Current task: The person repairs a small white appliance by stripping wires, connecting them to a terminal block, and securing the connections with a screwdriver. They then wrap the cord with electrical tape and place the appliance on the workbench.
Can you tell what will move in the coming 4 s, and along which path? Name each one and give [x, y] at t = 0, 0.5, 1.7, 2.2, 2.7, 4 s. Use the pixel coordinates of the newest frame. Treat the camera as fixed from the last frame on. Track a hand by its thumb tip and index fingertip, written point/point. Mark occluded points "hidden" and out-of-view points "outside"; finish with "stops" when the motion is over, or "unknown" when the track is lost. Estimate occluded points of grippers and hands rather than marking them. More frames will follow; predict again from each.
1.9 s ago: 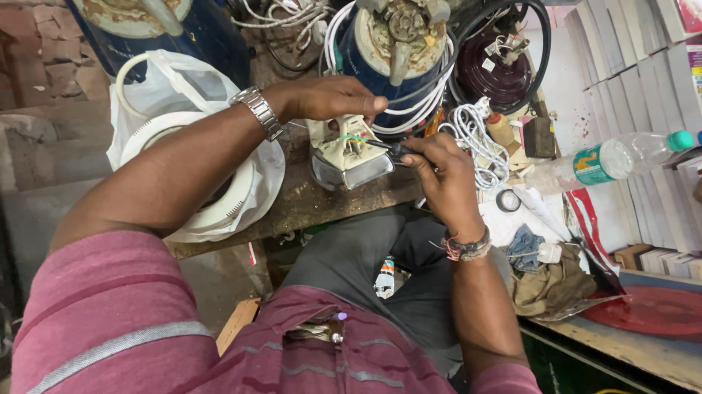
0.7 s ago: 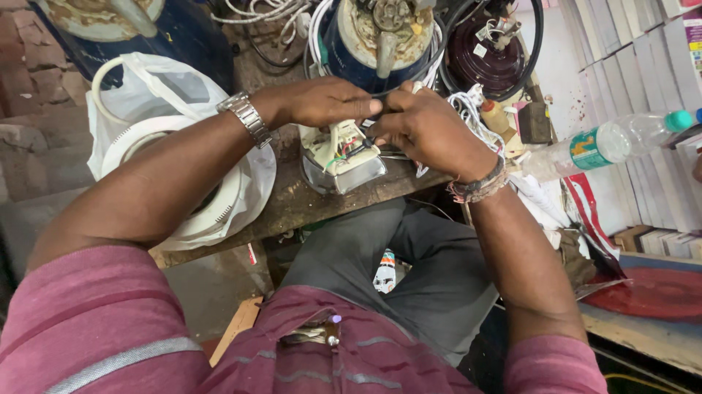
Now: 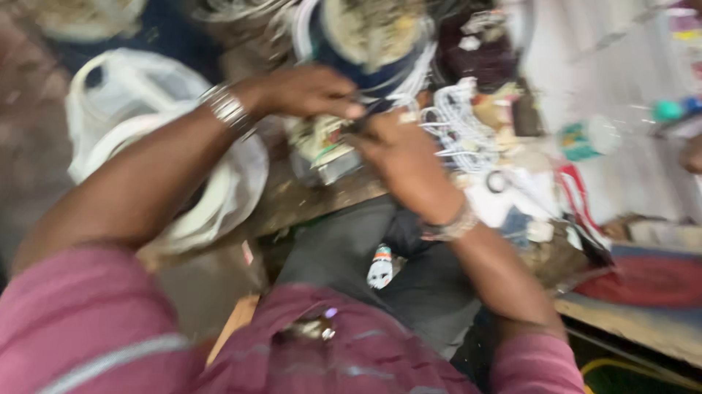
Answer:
left hand: [356, 117]/[330, 119] [339, 103]/[334, 118] [335, 137]/[338, 122] [335, 134]/[340, 119] [328, 135]/[332, 128] [337, 133]/[338, 124]
right hand: [366, 156]/[346, 138] [348, 149]/[347, 138] [360, 158]/[359, 148] [349, 169]/[337, 145] [345, 157]/[332, 151] [357, 154]/[357, 141]

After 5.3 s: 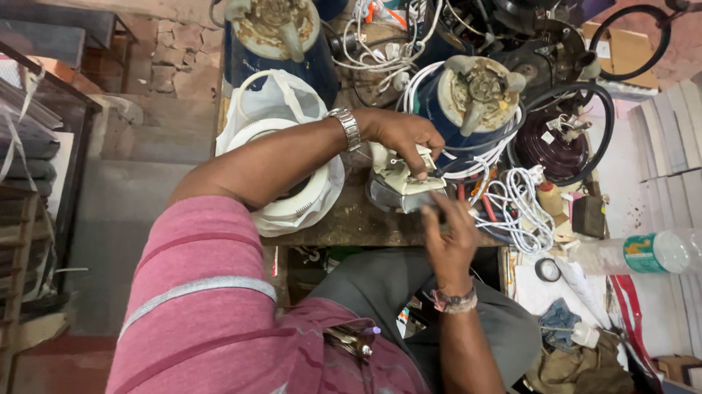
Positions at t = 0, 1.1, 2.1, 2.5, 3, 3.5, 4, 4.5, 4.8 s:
white electric iron: [401, 178] [420, 196] [408, 193] [404, 198] [385, 191] [379, 176] [377, 173] [391, 175] [391, 175]
left hand: [421, 180]/[423, 169] [418, 198]/[423, 182] [441, 166]/[404, 171] [437, 178]/[399, 170] [415, 193]/[392, 180] [410, 189]/[386, 174] [402, 190]/[382, 171] [414, 173]/[411, 165] [429, 212]/[411, 203]
right hand: [427, 207]/[433, 194] [424, 256]/[422, 218] [444, 257]/[427, 214] [446, 255]/[419, 218] [404, 233]/[398, 211] [388, 236]/[388, 219] [390, 244]/[389, 226] [401, 253]/[402, 236] [397, 252]/[400, 236]

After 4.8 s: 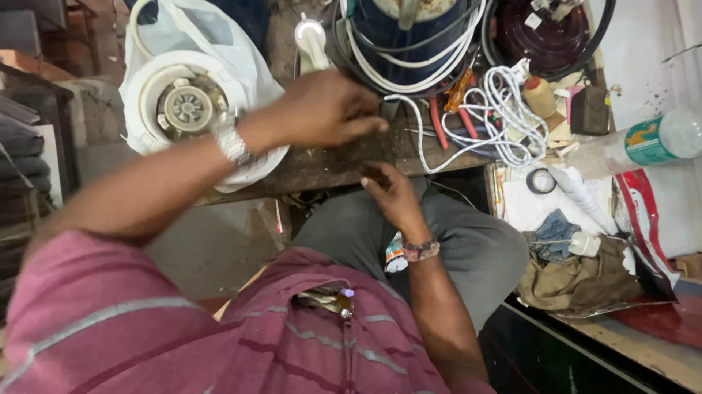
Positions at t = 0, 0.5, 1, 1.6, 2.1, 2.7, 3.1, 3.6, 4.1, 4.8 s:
white electric iron: [316, 63] [316, 63] [316, 63] [316, 63] [316, 63] [316, 63] [326, 91] [329, 99] [346, 106] [337, 110]
left hand: [371, 125]/[351, 119] [317, 153]/[308, 144] [330, 151]/[329, 153] [336, 148]/[335, 152] [353, 158]/[348, 158] [353, 166]/[347, 152] [343, 117]/[336, 112] [352, 109]/[344, 104] [330, 73]/[351, 72] [343, 75]/[352, 77]
right hand: [364, 181]/[366, 164] [363, 178]/[366, 165] [361, 180]/[363, 166] [351, 163]/[352, 153] [351, 148]/[345, 141] [346, 143]/[343, 140] [348, 139]/[347, 135] [350, 142]/[349, 137] [383, 153]/[383, 146] [358, 142]/[367, 118]

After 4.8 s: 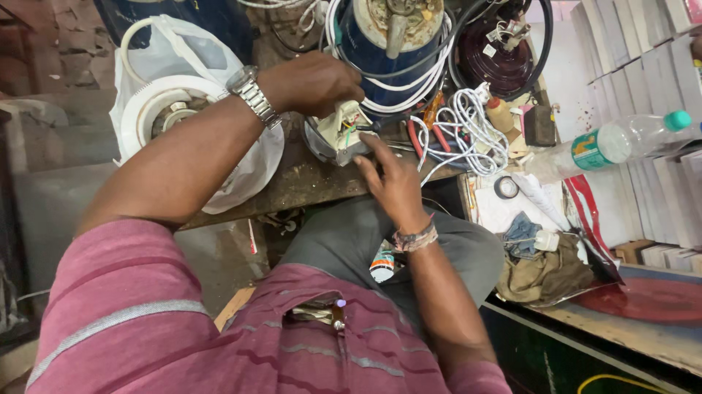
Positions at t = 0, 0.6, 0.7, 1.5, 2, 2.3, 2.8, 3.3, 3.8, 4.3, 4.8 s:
white electric iron: [337, 129] [330, 129] [330, 127] [320, 87] [322, 87] [323, 91] [322, 86] [320, 83] [314, 83] [315, 84] [341, 130]
left hand: [338, 97]/[347, 99] [333, 97]/[347, 100] [331, 99]/[347, 102] [303, 64]/[333, 59] [307, 65]/[324, 61] [312, 68]/[333, 67] [306, 61]/[336, 57] [302, 64]/[330, 55] [309, 64]/[331, 59] [309, 66]/[332, 59] [325, 109]/[343, 108]
right hand: [357, 158]/[365, 136] [339, 158]/[345, 137] [339, 157]/[343, 136] [363, 159]/[365, 151] [369, 170]/[370, 161] [374, 171]/[376, 162] [376, 171]/[378, 162] [367, 175]/[369, 162] [320, 123]/[328, 78] [316, 122]/[320, 78] [376, 186]/[383, 161]

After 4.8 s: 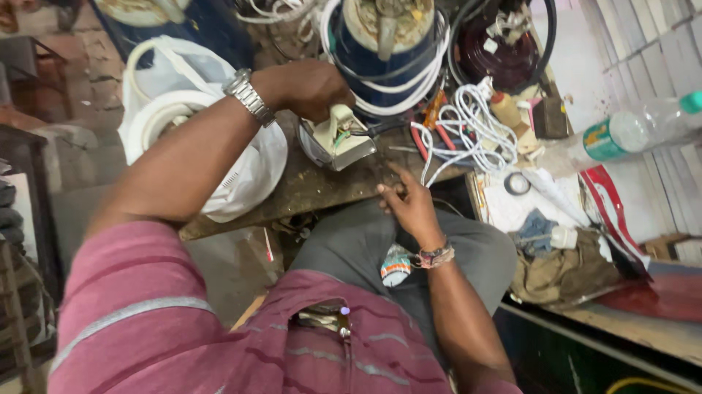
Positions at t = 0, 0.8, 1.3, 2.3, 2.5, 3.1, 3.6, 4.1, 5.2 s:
white electric iron: [339, 134] [327, 151] [310, 130] [316, 107] stops
black electrical tape roll: [517, 183] [517, 183] [517, 183] [506, 189] [455, 178] [399, 148] [393, 158] [399, 152] [409, 100]
left hand: [322, 113]/[340, 111] [324, 148]/[335, 152] [323, 129]/[323, 129] [364, 119]/[350, 108] [404, 190]/[415, 165] [405, 171]/[413, 150] [385, 180]/[393, 161] [394, 178]/[399, 156] [402, 126]/[405, 107]
right hand: [378, 187]/[385, 162] [368, 202]/[372, 189] [366, 201]/[369, 187] [495, 198]/[502, 191] [456, 182]/[453, 174] [411, 161]/[415, 136] [417, 153]/[414, 149] [418, 156]/[416, 159] [426, 119]/[434, 99]

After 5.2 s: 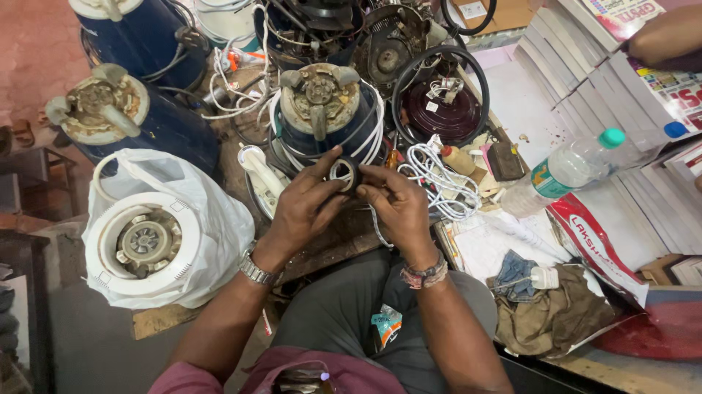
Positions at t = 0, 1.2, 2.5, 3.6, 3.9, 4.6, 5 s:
black electrical tape roll: [343, 175] [356, 192] [337, 218] hidden hidden hidden hidden
left hand: [343, 199]/[341, 182] [346, 218]/[350, 199] [348, 235]/[326, 230] [330, 275]/[330, 263] [329, 275]/[325, 263] [297, 256]/[301, 213] [291, 269]/[287, 254]
right hand: [365, 189]/[368, 170] [379, 199]/[379, 189] [374, 195]/[374, 195] [333, 273]/[333, 259] [338, 274]/[339, 265] [382, 252]/[389, 227] [359, 260]/[362, 234]

